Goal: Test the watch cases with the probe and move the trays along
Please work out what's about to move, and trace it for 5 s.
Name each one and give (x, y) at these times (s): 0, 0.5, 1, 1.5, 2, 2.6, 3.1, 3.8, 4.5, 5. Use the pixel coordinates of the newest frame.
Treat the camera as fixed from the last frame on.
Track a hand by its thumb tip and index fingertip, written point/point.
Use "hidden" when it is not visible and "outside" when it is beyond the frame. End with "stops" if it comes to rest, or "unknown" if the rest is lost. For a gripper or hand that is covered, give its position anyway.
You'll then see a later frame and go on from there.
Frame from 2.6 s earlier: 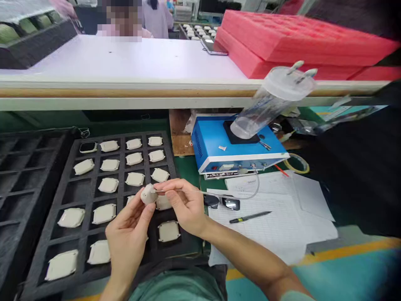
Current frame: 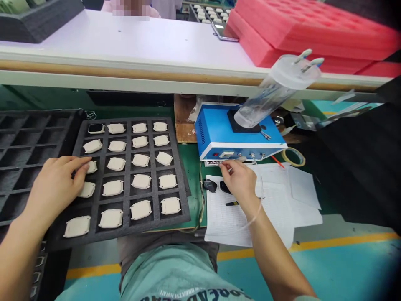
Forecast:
white watch case: (96, 128) (96, 128) (92, 134) (92, 130) (122, 173) (139, 174) (141, 174) (141, 175) (146, 168) (147, 167)
probe on a clear tube: (226, 165) (223, 164) (225, 199) (186, 256) (168, 170) (160, 169) (161, 170) (161, 170) (161, 163) (162, 163)
left hand: (86, 165)/(88, 160) (87, 164)/(92, 162) (92, 140)/(97, 132) (95, 133)/(100, 127) (138, 173)/(129, 162) (151, 178)/(144, 166) (152, 178)/(146, 167) (154, 179)/(147, 166) (152, 175)/(141, 163) (151, 174)/(140, 162)
right hand: (222, 164)/(221, 166) (223, 166)/(221, 163) (240, 191)/(231, 193) (211, 233)/(195, 251) (172, 167)/(169, 166) (167, 172)/(162, 169) (167, 172)/(162, 170) (167, 172)/(161, 170) (165, 164)/(158, 165) (165, 163)/(158, 164)

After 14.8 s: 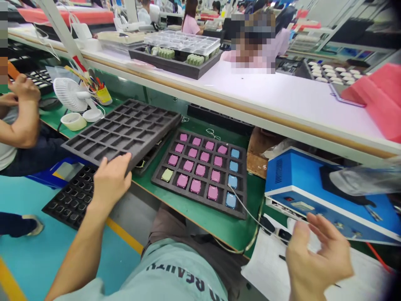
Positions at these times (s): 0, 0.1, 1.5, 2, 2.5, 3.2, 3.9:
green watch case: (167, 175) (167, 175) (167, 175) (172, 172) (172, 169) (158, 158) hidden
blue watch case: (231, 200) (231, 200) (231, 200) (231, 200) (231, 200) (230, 200) (177, 144)
left hand: (127, 169)/(129, 153) (119, 162)/(118, 144) (248, 220)/(288, 245) (167, 164)/(162, 160) (170, 170)/(165, 166) (155, 157)/(159, 152) (143, 129)/(147, 126)

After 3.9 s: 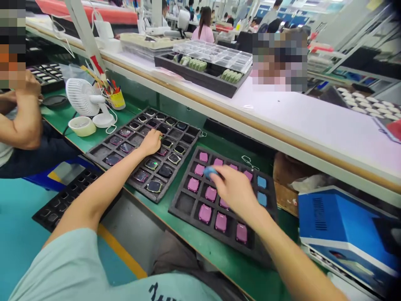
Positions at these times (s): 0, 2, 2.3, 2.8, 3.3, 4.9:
probe on a clear tube: (274, 233) (274, 233) (274, 233) (274, 233) hidden (284, 217)
blue watch case: (262, 199) hidden (160, 145) hidden hidden hidden
blue watch case: (262, 181) hidden hidden (264, 178) (224, 161) hidden
left hand: (158, 139)/(163, 137) (245, 199)/(250, 199) (159, 148)/(164, 143) (145, 134)/(147, 132) (118, 167)/(118, 160) (166, 141)/(166, 137)
right hand: (212, 175)/(208, 173) (197, 133)/(195, 133) (189, 137)/(189, 139) (267, 177)/(269, 181) (224, 165)/(222, 163) (326, 291)/(310, 281)

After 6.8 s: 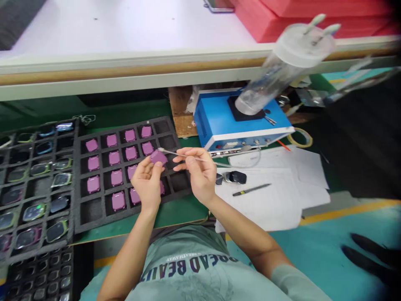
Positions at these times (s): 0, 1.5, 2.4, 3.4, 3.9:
probe on a clear tube: (170, 153) (178, 162) (172, 159) stops
left hand: (161, 161)/(152, 157) (167, 167)/(162, 158) stops
right hand: (189, 156)/(185, 155) (178, 162)/(173, 161) (175, 156)/(170, 156) stops

